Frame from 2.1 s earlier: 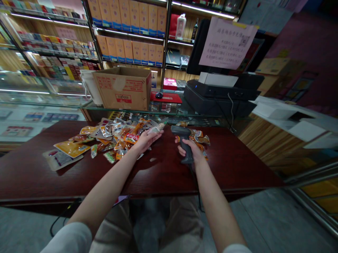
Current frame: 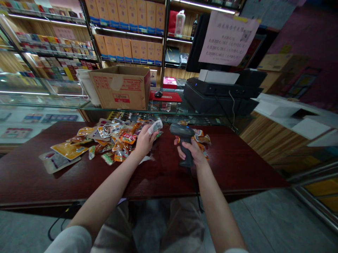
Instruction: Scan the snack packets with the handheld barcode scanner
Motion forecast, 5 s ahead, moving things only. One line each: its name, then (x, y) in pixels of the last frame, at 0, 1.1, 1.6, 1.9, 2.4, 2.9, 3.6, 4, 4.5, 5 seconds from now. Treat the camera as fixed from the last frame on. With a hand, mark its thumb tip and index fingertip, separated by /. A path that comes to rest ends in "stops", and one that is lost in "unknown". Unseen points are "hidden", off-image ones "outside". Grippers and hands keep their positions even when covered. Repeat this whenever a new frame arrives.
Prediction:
handheld barcode scanner: (185, 140) (219, 143) (220, 142) (218, 143) (206, 144) (182, 142) (220, 142) (223, 143) (220, 144) (215, 145)
long orange snack packet: hidden (190, 147) (190, 147) (189, 148) (172, 134) (157, 134) (147, 165) (139, 193) stops
left hand: (156, 131)/(157, 128) (133, 123)/(127, 126) (186, 142)/(176, 142) (192, 149)/(183, 139) (171, 146)/(170, 134) (160, 148)/(159, 138) (138, 124)/(134, 117) (192, 135)/(191, 126) (183, 136)/(183, 134) (180, 139)/(182, 137)
right hand: (182, 143)/(178, 138) (216, 139)/(215, 140) (216, 140)/(214, 141) (215, 140)/(212, 141) (202, 142)/(199, 139) (176, 141)/(175, 139) (218, 139)/(214, 139) (221, 140)/(217, 139) (217, 141)/(215, 141) (211, 142)/(209, 144)

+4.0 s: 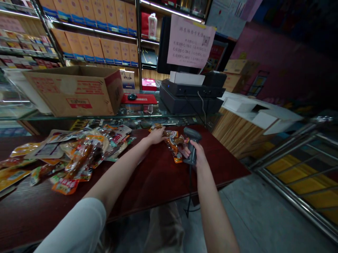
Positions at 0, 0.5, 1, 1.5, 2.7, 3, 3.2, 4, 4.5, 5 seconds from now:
handheld barcode scanner: (192, 143) (189, 145) (185, 147) (183, 148) (185, 146) (186, 146) (186, 146) (185, 146) (186, 145) (188, 145)
small clear snack packet: hidden (160, 139) (156, 141) (154, 133) (137, 126) (128, 127) (130, 128) (137, 131) (137, 131) hidden
small yellow-edged brown snack packet: (154, 129) (154, 129) (154, 129) (154, 129) (154, 129) (154, 129) (154, 129) (157, 129) (166, 131) (171, 114)
left hand: (166, 138)/(166, 128) (157, 139)/(158, 138) (154, 143)/(157, 141) (150, 134)/(154, 134) (134, 129)/(136, 124) (129, 132)/(129, 128) (145, 135)/(144, 125) (154, 130)/(154, 128) (164, 129)/(168, 127) (168, 111)/(171, 110)
right hand: (190, 140)/(188, 140) (186, 142)/(185, 142) (181, 143)/(180, 146) (179, 147)/(178, 148) (182, 146)/(178, 146) (183, 145)/(181, 144) (183, 145)/(181, 144) (181, 145)/(180, 145) (183, 144)/(180, 145) (184, 143)/(183, 141)

